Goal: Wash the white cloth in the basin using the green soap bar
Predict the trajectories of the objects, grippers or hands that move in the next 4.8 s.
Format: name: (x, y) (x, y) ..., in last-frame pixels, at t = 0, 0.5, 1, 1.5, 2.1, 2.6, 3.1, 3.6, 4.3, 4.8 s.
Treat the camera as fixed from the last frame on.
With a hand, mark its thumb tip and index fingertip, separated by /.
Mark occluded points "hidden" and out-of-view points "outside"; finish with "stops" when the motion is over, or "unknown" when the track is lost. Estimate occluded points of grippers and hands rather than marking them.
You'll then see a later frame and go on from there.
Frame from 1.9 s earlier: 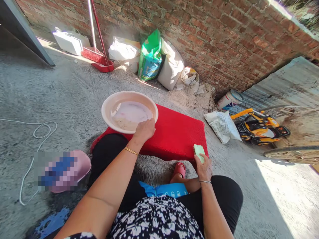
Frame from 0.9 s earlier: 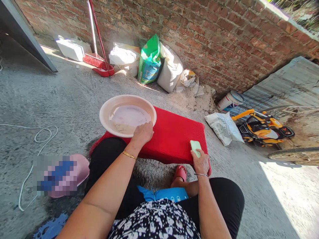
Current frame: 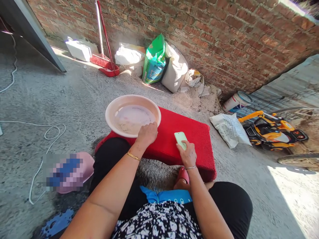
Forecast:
light green scrub brush: (181, 140) (205, 148) (184, 137) (182, 136) (203, 146) (174, 140) (185, 157) (179, 149) (181, 130) (185, 130)
left hand: (157, 132)/(155, 128) (156, 131)/(155, 128) (156, 131)/(154, 127) (155, 131)/(154, 127) (156, 131)/(154, 128) (155, 130)/(155, 124) (176, 160)/(184, 147) (178, 156)/(179, 145) (183, 136)/(178, 128) (188, 135)/(183, 128)
right hand: (178, 145)/(182, 142) (201, 149)/(206, 149) (180, 141)/(184, 138) (178, 141)/(182, 138) (198, 147)/(203, 147) (171, 145)/(174, 142) (185, 162)/(185, 156) (190, 152)/(187, 149) (191, 152)/(192, 148) (191, 153)/(192, 149)

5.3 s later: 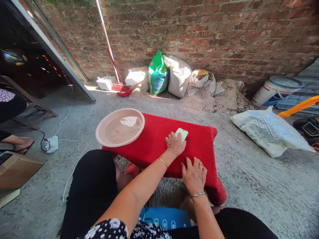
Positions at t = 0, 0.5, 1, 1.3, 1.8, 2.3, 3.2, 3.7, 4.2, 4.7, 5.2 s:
light green scrub brush: (180, 136) (171, 130) (157, 124) (176, 127) (177, 127) (171, 121) (174, 131) (162, 130) (173, 133) (173, 134) (175, 136)
left hand: (184, 140)/(178, 133) (176, 136)/(170, 128) (163, 127)/(157, 124) (180, 131)/(175, 125) (181, 130)/(175, 125) (176, 126)/(170, 121) (179, 138)/(172, 131) (168, 135)/(162, 130) (178, 139)/(172, 132) (177, 140)/(172, 133) (178, 143)/(173, 136)

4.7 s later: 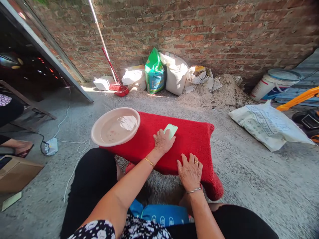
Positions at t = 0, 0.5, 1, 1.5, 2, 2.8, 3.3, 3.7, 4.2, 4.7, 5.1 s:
light green scrub brush: (170, 131) (171, 134) (175, 138) (165, 141) (152, 142) (158, 146) (164, 153) (141, 147) (151, 148) (169, 153) (154, 149)
left hand: (174, 138)/(168, 131) (174, 141)/(169, 134) (178, 146)/(173, 137) (168, 148)/(163, 140) (156, 149)/(151, 141) (160, 155)/(156, 145) (167, 162)/(162, 150) (144, 153)/(139, 145) (154, 157)/(149, 146) (170, 163)/(166, 150) (156, 156)/(151, 147)

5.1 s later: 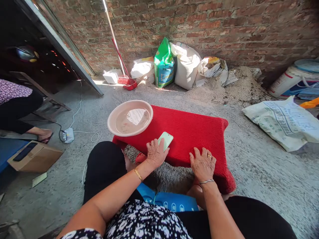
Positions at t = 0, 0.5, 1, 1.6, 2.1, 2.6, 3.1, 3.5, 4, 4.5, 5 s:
light green scrub brush: (165, 141) (154, 137) (164, 139) (167, 135) (186, 142) (175, 134) (166, 129) (172, 130) (185, 135) (183, 134) (181, 145)
left hand: (167, 148)/(162, 139) (158, 143)/(152, 135) (166, 147)/(161, 138) (170, 143)/(165, 135) (188, 150)/(183, 139) (178, 142)/(173, 132) (171, 135)/(165, 127) (175, 136)/(170, 128) (187, 142)/(183, 132) (185, 141)/(181, 132) (175, 151)/(180, 144)
right hand: (192, 154)/(195, 148) (192, 154)/(195, 148) (191, 154)/(195, 148) (191, 154)/(195, 148) (192, 154)/(195, 149) (191, 154)/(195, 149) (193, 147)/(199, 141) (193, 146)/(199, 141) (192, 146)/(198, 141) (193, 146)/(198, 141) (188, 150)/(189, 138)

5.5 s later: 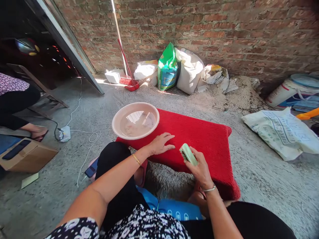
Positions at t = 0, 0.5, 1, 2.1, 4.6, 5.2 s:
light green scrub brush: (188, 155) (196, 153) (186, 147) (189, 163) (217, 157) (235, 163)
left hand: (174, 148)/(175, 138) (167, 144)/(168, 135) stops
right hand: (186, 160)/(190, 147) (194, 152)/(195, 145) (182, 151)/(187, 145) (187, 168)/(192, 161) (204, 155)/(214, 155) (223, 161)/(234, 162)

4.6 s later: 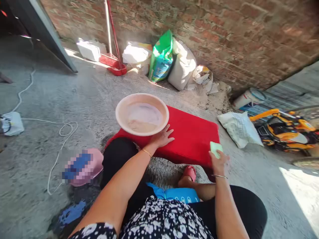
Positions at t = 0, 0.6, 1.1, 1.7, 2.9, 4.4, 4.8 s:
light green scrub brush: (216, 150) (228, 154) (203, 141) (218, 147) (221, 144) (212, 139) (220, 141)
right hand: (207, 148)/(212, 148) (219, 153)/(225, 153) (201, 146)/(204, 141) (214, 150)/(217, 148) (217, 148)/(220, 145) (209, 143)/(211, 140) (216, 143)/(218, 142)

